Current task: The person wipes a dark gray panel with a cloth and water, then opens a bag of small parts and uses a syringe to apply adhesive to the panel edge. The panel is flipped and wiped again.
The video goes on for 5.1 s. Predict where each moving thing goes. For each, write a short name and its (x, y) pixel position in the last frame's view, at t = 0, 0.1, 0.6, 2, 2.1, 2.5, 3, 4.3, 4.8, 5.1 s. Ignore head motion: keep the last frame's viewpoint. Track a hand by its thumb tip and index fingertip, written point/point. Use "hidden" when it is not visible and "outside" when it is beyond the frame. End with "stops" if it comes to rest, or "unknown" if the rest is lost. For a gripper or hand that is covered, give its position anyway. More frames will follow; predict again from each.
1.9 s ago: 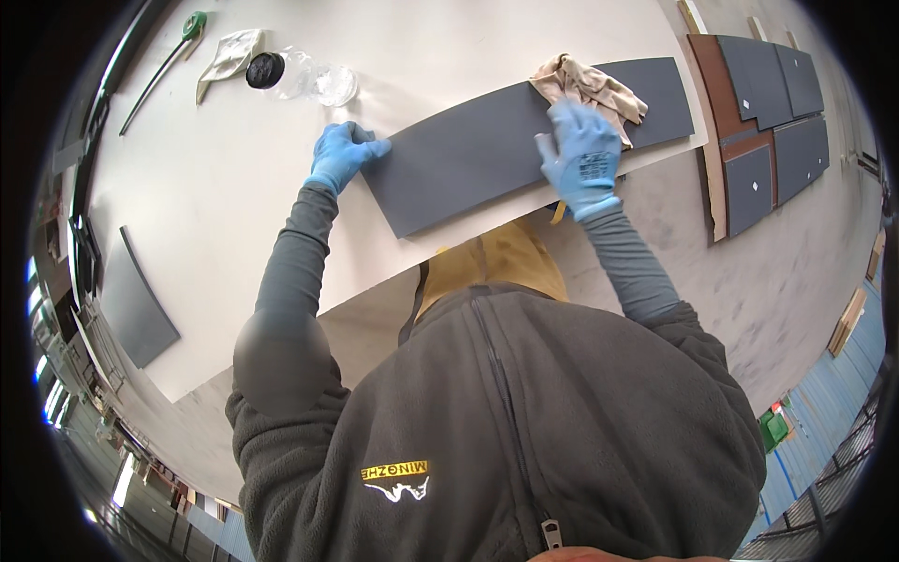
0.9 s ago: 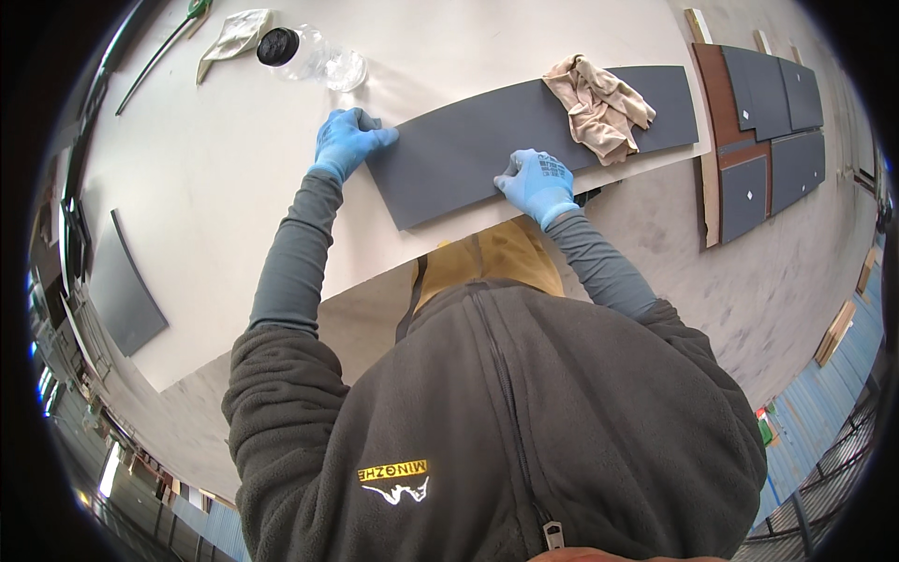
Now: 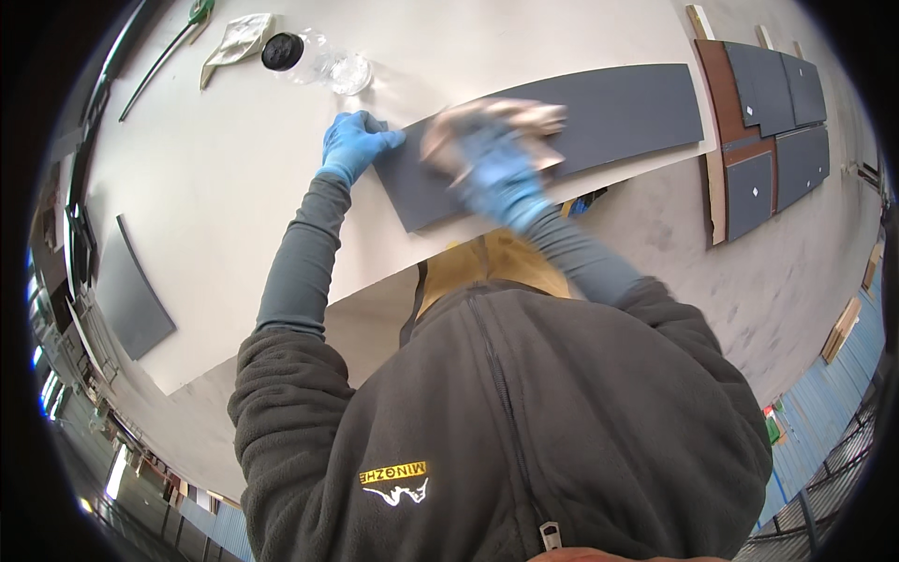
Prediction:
beige wiping cloth: (492, 135) (458, 161) (667, 110) (404, 134) (402, 143) (585, 143) (502, 121) (632, 7) stops
left hand: (401, 136)/(379, 137) (401, 137)/(379, 138) (396, 136)/(375, 140) (416, 226)/(358, 200) (415, 224)/(352, 201) (407, 228)/(348, 205) (441, 218)/(421, 179) (254, 28)/(247, 21) outside outside
right hand: (509, 139)/(523, 101) (462, 179)/(462, 144) (620, 96)/(644, 83) (393, 168)/(375, 148) (405, 185)/(384, 165) (577, 169)/(574, 151) (496, 148)/(489, 125) outside stops

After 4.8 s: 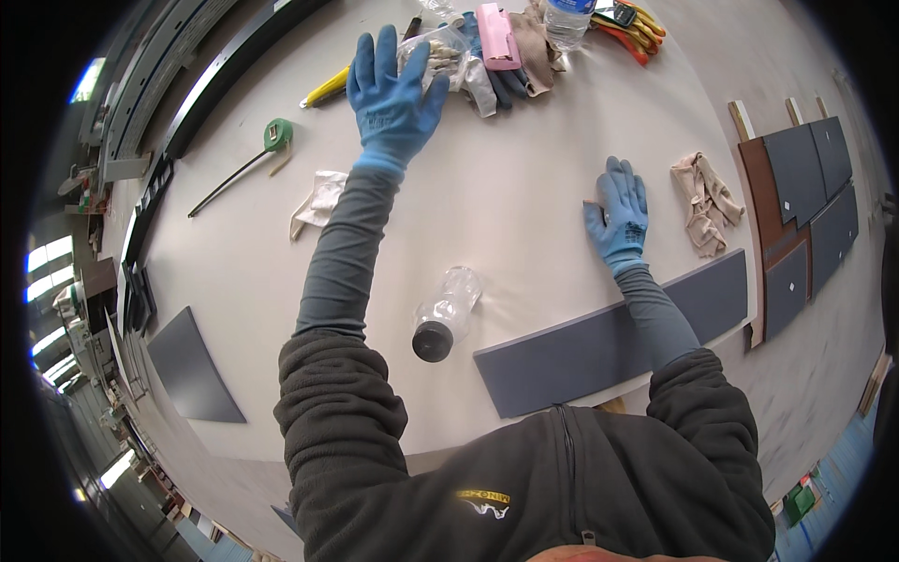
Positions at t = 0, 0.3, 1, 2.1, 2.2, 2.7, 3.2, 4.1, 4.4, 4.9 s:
clear plastic bag of small tubes: (441, 56) (436, 58) (429, 93) (454, 118) (455, 117) (443, 115) (445, 116) (465, 152) (467, 158) (475, 156)
crumpled white rag: (479, 87) (479, 87) (492, 96) (509, 112) stops
left hand: (441, 79)/(419, 49) (434, 72)/(408, 59) (421, 106)/(414, 111) (444, 162)/(421, 116) (443, 160)/(415, 116) (443, 155)/(418, 114) (444, 148)/(408, 113) (451, 165)/(426, 149) (434, 165)/(426, 155) (462, 174)/(429, 149)
right hand: (590, 199)/(603, 177) (591, 202)/(602, 178) (592, 202)/(604, 180) (562, 187)/(566, 169) (522, 170)/(521, 156) (457, 113)/(461, 108) (454, 116)/(464, 101) (478, 179)/(489, 169) (482, 171)/(490, 166) (497, 155)/(502, 154)

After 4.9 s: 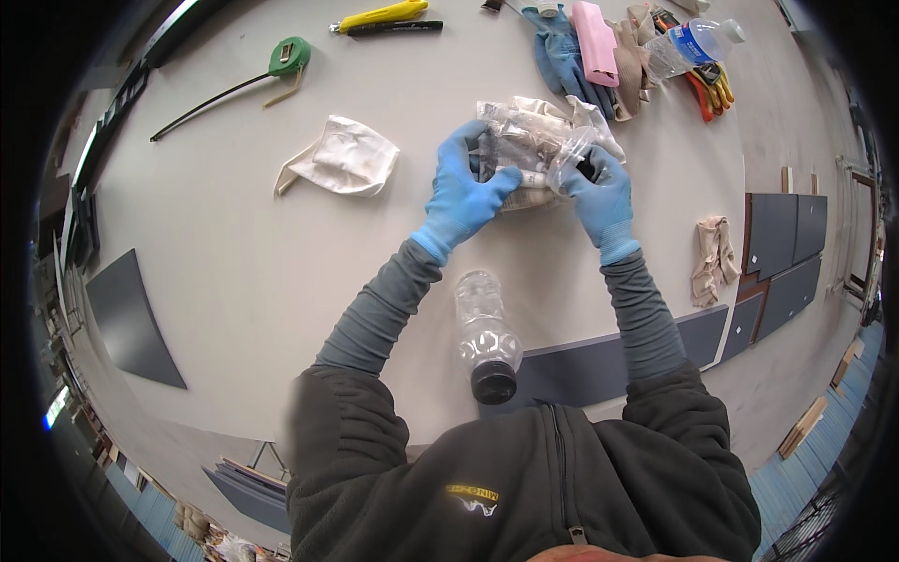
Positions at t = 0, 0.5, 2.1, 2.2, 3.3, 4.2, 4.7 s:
clear plastic bag of small tubes: (525, 152) (527, 155) (500, 182) (500, 182) (500, 182) (515, 185) (488, 169)
crumpled white rag: (586, 124) (586, 124) (586, 124) (586, 124) (586, 124) (548, 157) (566, 126)
spare blue work gloves: (567, 62) (567, 62) (514, 34) (519, 30) (592, 81) stops
pink rectangular pack: (594, 44) (594, 44) (554, 20) (563, 20) (613, 60) stops
left hand: (514, 171)/(477, 128) (486, 159)/(477, 125) (407, 139)/(381, 102) (408, 139)/(381, 102) (409, 135)/(383, 102) (534, 204)/(514, 181) (477, 153)/(473, 159)
right hand: (559, 163)/(561, 163) (549, 178)/(556, 177) (515, 68)/(521, 43) (526, 62)/(531, 45) (576, 192)/(595, 169) (575, 174)/(578, 155) (537, 201)/(561, 163)

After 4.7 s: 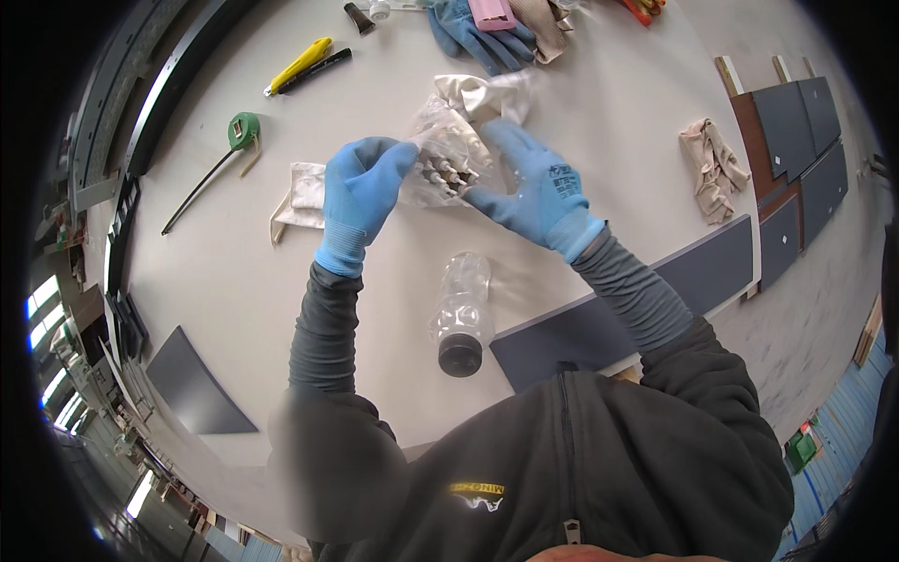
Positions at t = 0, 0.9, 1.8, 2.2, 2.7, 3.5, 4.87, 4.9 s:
clear plastic bag of small tubes: (444, 157) (434, 172) (435, 164) (427, 162) (410, 166) (456, 156) (474, 160) (474, 160)
left hand: (406, 151)/(409, 157) (373, 167)/(369, 168) (384, 168)/(398, 165) (356, 167)/(381, 166) (369, 177)/(378, 153) (424, 172)/(419, 148) (578, 400)/(616, 372) (586, 401)/(621, 379)
right hand: (477, 173)/(490, 128) (455, 132)/(471, 138) (447, 153)/(453, 107) (441, 144)/(451, 124) (415, 165)/(426, 158) (467, 181)/(468, 167) (666, 389)/(661, 368) (670, 407)/(665, 382)

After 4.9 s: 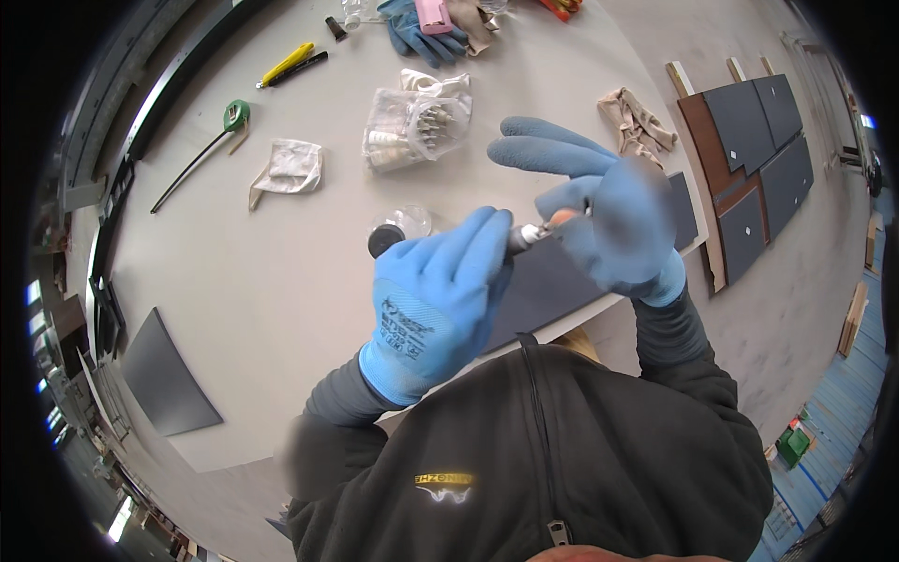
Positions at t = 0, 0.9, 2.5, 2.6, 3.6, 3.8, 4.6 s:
small dark applicator tube with white nozzle: (517, 240) (710, 312) (751, 373) (750, 373) (746, 383) stops
left hand: (494, 263)/(508, 213) (695, 326)/(701, 295) (739, 378)/(745, 365) (737, 377)/(744, 362) (733, 388)/(737, 373) (730, 390)/(734, 377) (726, 388)/(724, 385)
right hand: (557, 221)/(553, 212) (718, 341)/(725, 288) (765, 369)/(760, 369) (765, 369)/(761, 370) (761, 379)/(756, 378) (758, 379)/(753, 378) (756, 384)/(752, 383)

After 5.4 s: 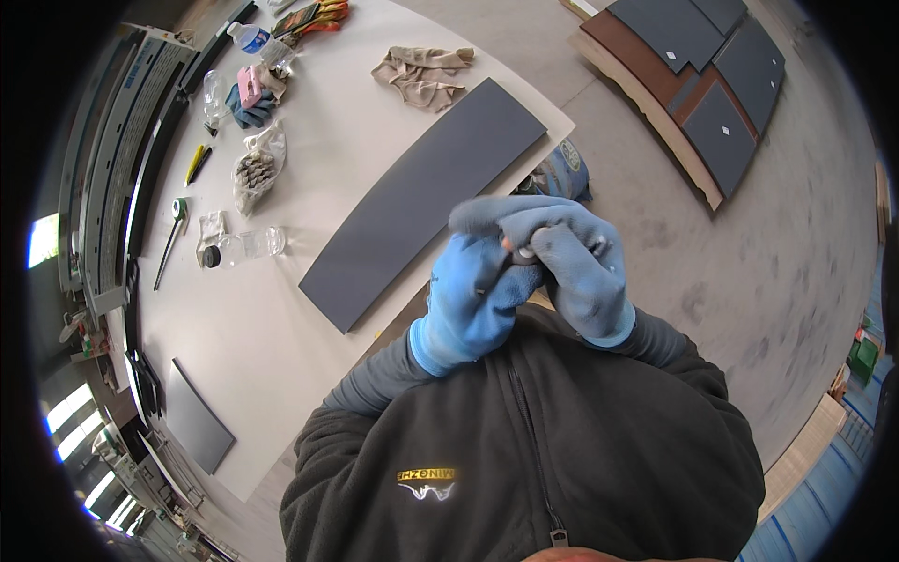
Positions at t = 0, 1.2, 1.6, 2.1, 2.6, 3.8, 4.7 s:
small dark applicator tube with white nozzle: (527, 257) (524, 234) (518, 241) (520, 248) (520, 249) (521, 244) (517, 233)
left hand: (517, 260)/(523, 246) (502, 211)/(560, 205) (494, 222)/(551, 217) (502, 239)/(563, 228) (500, 243)/(564, 237) (493, 234)/(555, 240) (491, 222)/(549, 229)
right hand: (541, 231)/(510, 231) (515, 285)/(518, 235) (509, 292)/(511, 247) (501, 298)/(495, 239) (503, 299)/(498, 245) (502, 294)/(492, 247) (500, 277)/(491, 234)

